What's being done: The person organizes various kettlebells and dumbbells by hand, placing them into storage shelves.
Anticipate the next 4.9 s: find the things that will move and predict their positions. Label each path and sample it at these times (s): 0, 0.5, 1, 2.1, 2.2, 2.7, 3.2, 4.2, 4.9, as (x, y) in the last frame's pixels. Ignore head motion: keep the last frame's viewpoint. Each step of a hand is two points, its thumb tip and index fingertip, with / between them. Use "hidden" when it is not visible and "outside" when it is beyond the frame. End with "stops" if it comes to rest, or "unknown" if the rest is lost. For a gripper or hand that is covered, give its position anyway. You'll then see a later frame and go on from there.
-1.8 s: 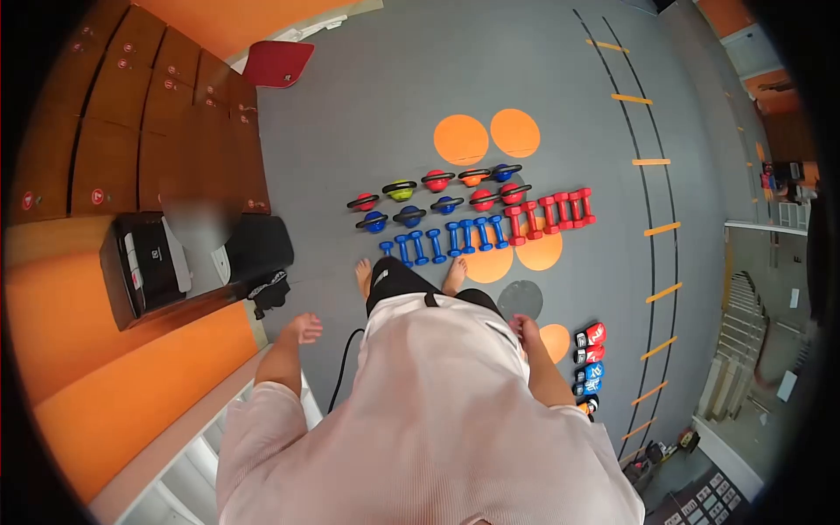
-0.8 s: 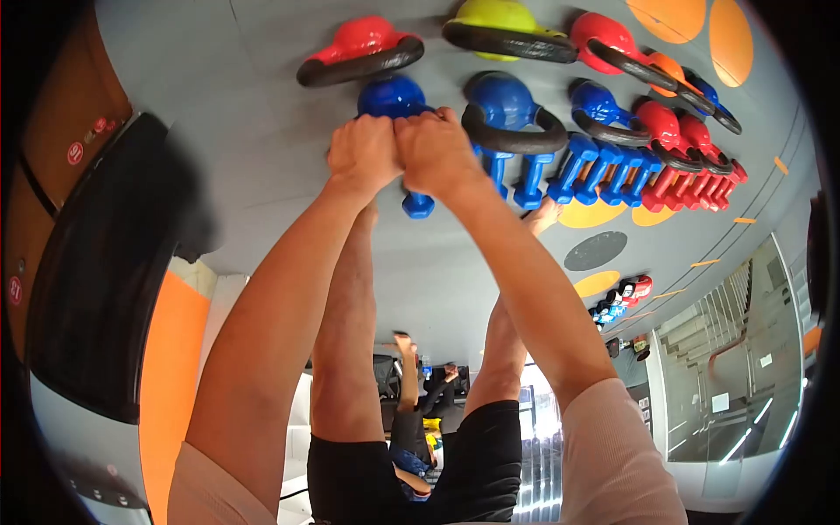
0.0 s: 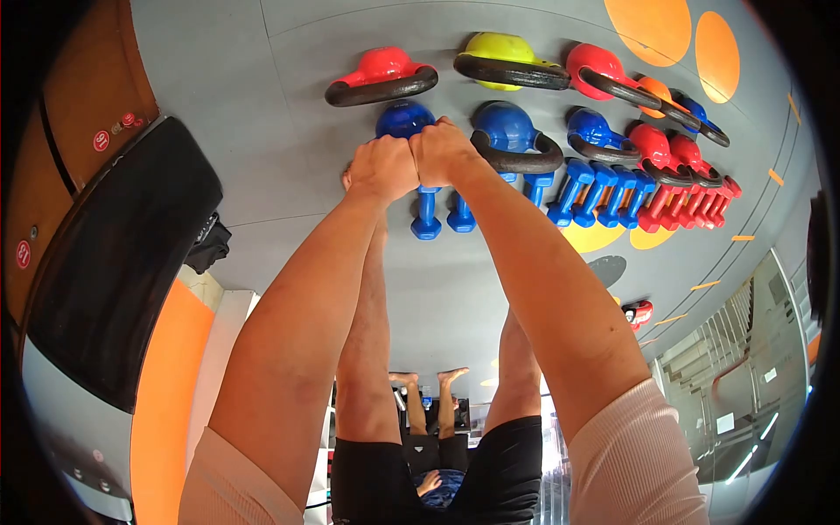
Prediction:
glossy dark blue kettlebell: (404, 123) (421, 176) (473, 312) (470, 439) (454, 437) (421, 421) (359, 443) (345, 378) (294, 340)
left hand: (414, 173)/(403, 168) (427, 236)/(420, 237) (490, 407)/(487, 383) (483, 496)/(478, 486) (474, 495)/(470, 485) (434, 492)/(431, 481) (373, 489)/(372, 481) (341, 407)/(343, 403) (306, 365)/(305, 362)
right hand: (428, 165)/(426, 164) (444, 233)/(444, 229) (488, 419)/(491, 392) (477, 487)/(475, 478) (472, 480)/(469, 470) (430, 446)/(419, 437) (369, 486)/(364, 478) (343, 401)/(339, 397) (296, 362)/(293, 361)

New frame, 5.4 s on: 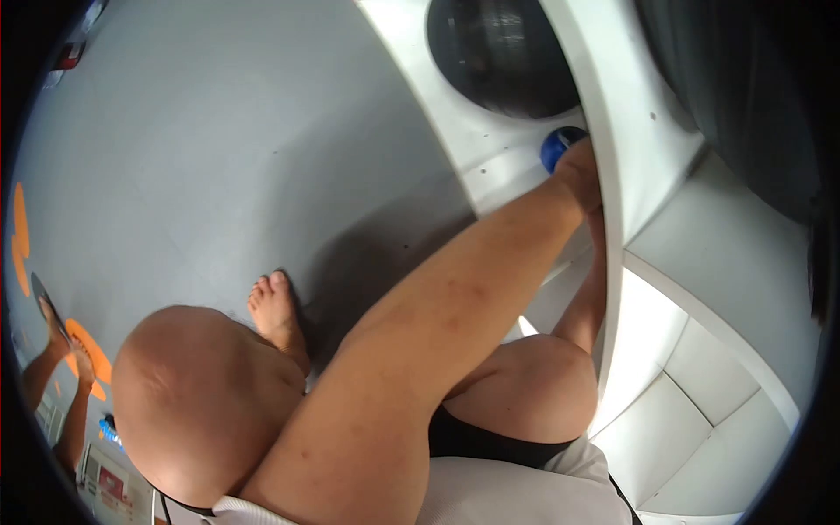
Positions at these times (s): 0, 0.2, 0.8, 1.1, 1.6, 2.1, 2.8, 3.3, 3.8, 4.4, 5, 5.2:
glossy dark blue kettlebell: (562, 150) (561, 146) (563, 148) (574, 152) (576, 154) (560, 168) stops
left hand: (277, 278)/(271, 280) (278, 279)/(268, 277) (279, 278)/(264, 273) (294, 271)/(285, 256) (484, 167)/(490, 137) (296, 346)/(294, 333) unknown
right hand: (573, 151)/(579, 148) (570, 136)/(576, 131) (560, 128)/(564, 116) (491, 129)/(501, 118) (448, 128)/(471, 105) (416, 316)/(438, 311) unknown

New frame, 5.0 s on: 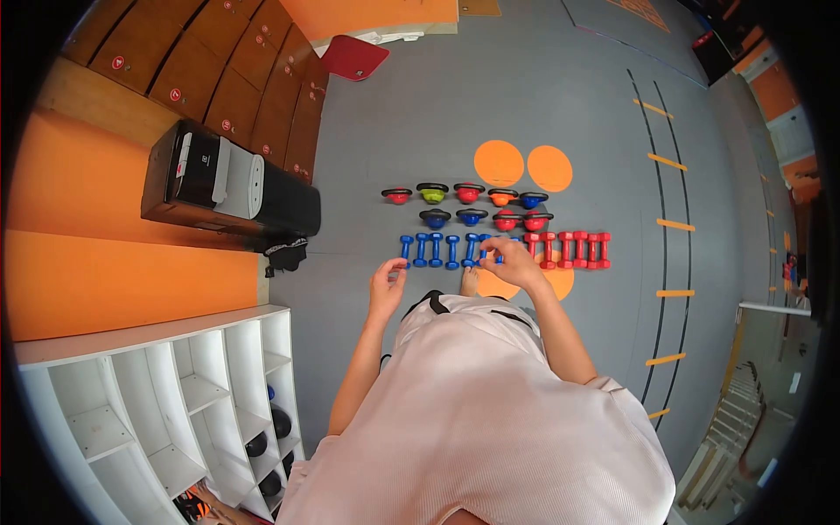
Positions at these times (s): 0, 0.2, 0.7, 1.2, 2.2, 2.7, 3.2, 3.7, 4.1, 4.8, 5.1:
large blue kettlebell: (434, 219) (434, 219) (434, 219) (434, 219) (432, 209) (431, 201) (422, 267) (370, 380) (346, 422) (289, 432) (310, 401)
left hand: (404, 271)/(405, 261) (406, 241)/(408, 233) (392, 190)/(394, 187) (424, 213)/(427, 206) (407, 244)/(406, 240) (422, 205)/(432, 198) (413, 269)/(416, 271) (367, 401)/(366, 395) (342, 438)/(344, 434) (286, 440)/(284, 440) (307, 408)/(307, 407)
right hand: (484, 261)/(486, 248) (482, 235)/(483, 222) (456, 203)/(459, 203) (431, 220)/(440, 211) (402, 243)/(410, 244) (425, 206)/(435, 203) (447, 283)/(458, 269) (369, 402)/(366, 388) (344, 428)/(338, 425) (279, 435)/(280, 437) (299, 408)/(300, 409)

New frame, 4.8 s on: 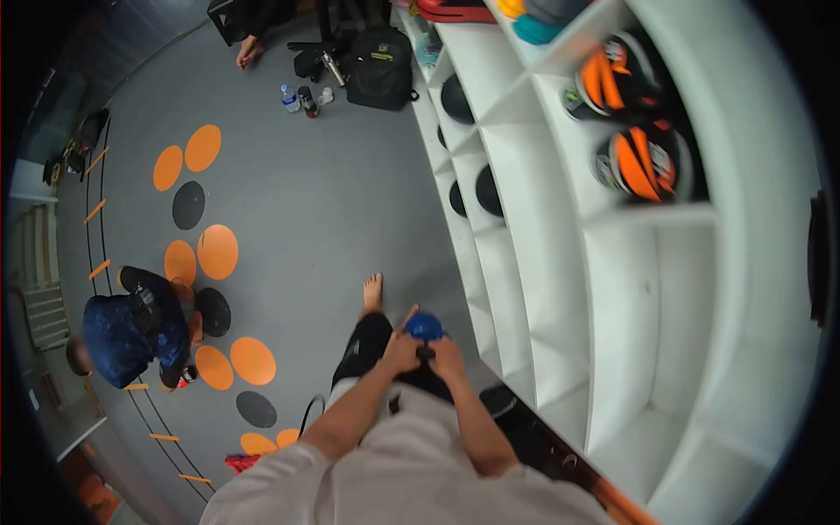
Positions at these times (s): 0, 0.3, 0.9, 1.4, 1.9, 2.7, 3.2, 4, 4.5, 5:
large blue kettlebell: (423, 329) (419, 308) (437, 271) (439, 266) (467, 273) (497, 262) (497, 271) hidden hidden hidden
left hand: (416, 353)/(421, 342) (417, 320)/(418, 317) (438, 280)/(437, 278) (439, 272)/(438, 267) (461, 268)/(460, 264) (505, 267)/(508, 264) (506, 268)/(509, 265) (505, 276)/(504, 273) (447, 314)/(443, 311) (392, 375)/(387, 365)
right hand: (430, 353)/(428, 347) (427, 316)/(426, 312) (443, 280)/(444, 277) (445, 273)/(449, 271) (482, 268)/(475, 271) (505, 269)/(506, 269) (498, 266)/(506, 265) (466, 286)/(469, 281) (479, 306)/(483, 305) (471, 373)/(468, 372)

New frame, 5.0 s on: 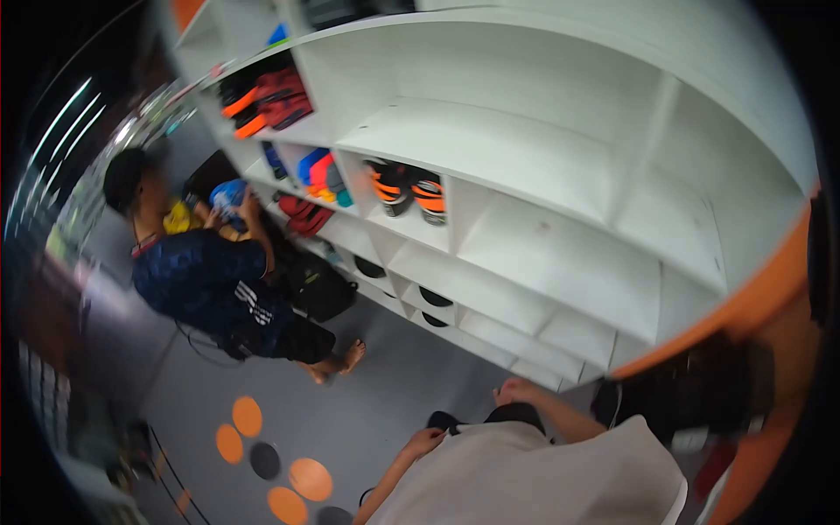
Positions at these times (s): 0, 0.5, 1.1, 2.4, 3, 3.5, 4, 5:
left hand: (446, 435)/(444, 434) (450, 470)/(445, 464) (526, 520)/(520, 520) outside outside outside outside unknown
right hand: (503, 392)/(503, 394) outside outside outside outside outside outside unknown

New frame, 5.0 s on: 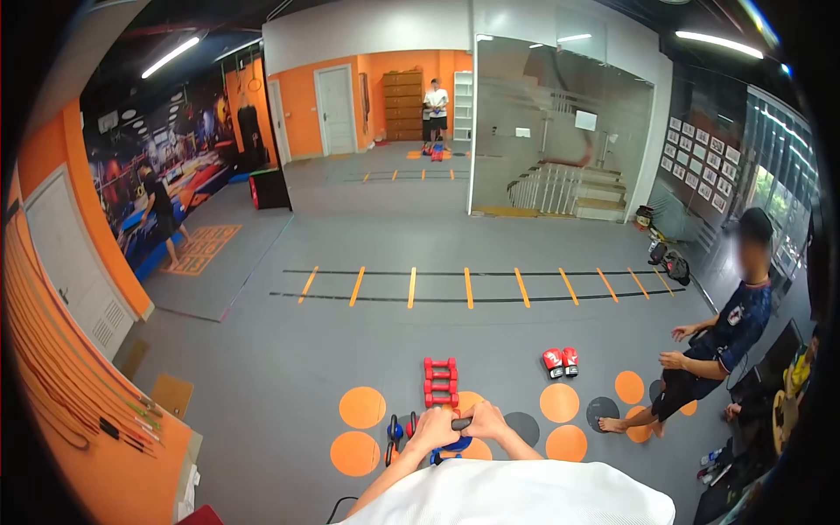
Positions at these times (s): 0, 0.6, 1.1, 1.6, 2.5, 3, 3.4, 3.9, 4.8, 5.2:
small blue kettlebell: (457, 438) (598, 412) (652, 487) (671, 522) outside outside outside stops
left hand: (457, 430)/(457, 424) (605, 412)/(605, 408) (668, 479)/(669, 477) (690, 514)/(690, 516) outside outside outside outside unknown
right hand: (463, 432)/(463, 423) (608, 415)/(609, 409) (664, 489)/(666, 486) (682, 522)/outside outside outside outside unknown

